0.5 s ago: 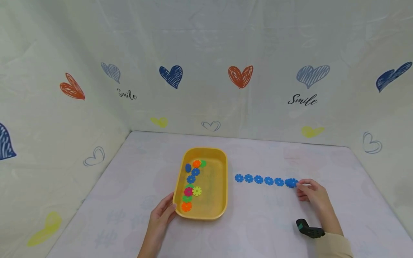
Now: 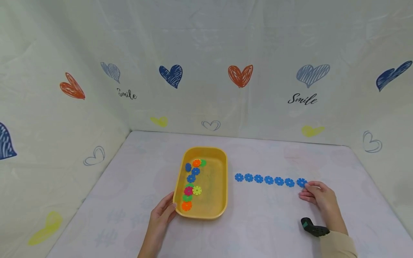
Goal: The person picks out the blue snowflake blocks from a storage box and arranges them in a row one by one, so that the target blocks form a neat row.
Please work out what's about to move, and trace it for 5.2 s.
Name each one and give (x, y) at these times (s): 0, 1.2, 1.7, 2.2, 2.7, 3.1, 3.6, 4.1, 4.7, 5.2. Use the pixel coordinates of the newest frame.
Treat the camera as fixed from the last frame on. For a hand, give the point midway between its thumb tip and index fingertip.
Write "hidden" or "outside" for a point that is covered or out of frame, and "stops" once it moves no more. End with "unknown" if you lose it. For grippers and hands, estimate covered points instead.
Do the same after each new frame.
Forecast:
right hand: (305, 185) (305, 188) (306, 187) (297, 185) (261, 178) (224, 174) (202, 172) (194, 173) stops

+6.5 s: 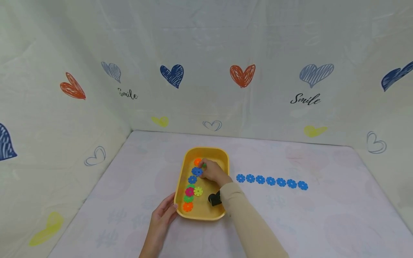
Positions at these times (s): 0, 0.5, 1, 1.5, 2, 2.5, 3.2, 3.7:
blue snowflake block: (197, 171) (199, 176) (202, 170) (220, 169) (243, 172) (260, 175) (288, 181) (300, 185)
right hand: (197, 174) (199, 175) (202, 171) (222, 170) (246, 173) (263, 177) (292, 183) (305, 188)

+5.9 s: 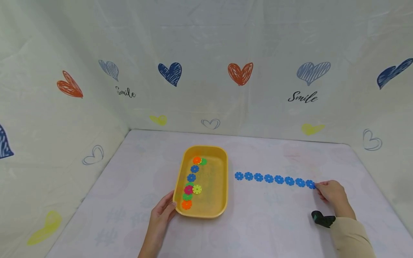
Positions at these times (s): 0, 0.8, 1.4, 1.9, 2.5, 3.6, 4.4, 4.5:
right hand: (319, 190) (306, 175) (257, 163) (230, 164) (213, 169) (190, 179) stops

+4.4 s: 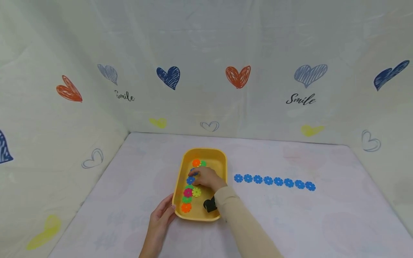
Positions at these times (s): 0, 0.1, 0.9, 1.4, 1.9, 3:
blue snowflake block: (190, 181) (190, 181) (193, 180) (194, 179) (197, 171) (262, 175)
right hand: (187, 182) (187, 182) (191, 182) (193, 180) (198, 172) (266, 176)

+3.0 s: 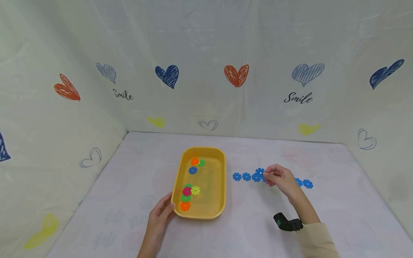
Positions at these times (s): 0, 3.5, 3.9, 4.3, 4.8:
blue snowflake block: (260, 173) hidden (319, 185) stops

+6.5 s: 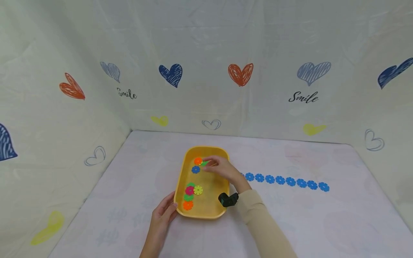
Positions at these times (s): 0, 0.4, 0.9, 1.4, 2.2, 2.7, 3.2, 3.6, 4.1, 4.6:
blue snowflake block: (196, 169) (196, 169) (196, 169) (196, 169) (195, 171) (197, 173) (199, 173) (198, 172) (208, 163) (239, 165)
right hand: (201, 166) (196, 169) (193, 172) (194, 171) (193, 173) (196, 175) (198, 175) (198, 173) (210, 165) (241, 167)

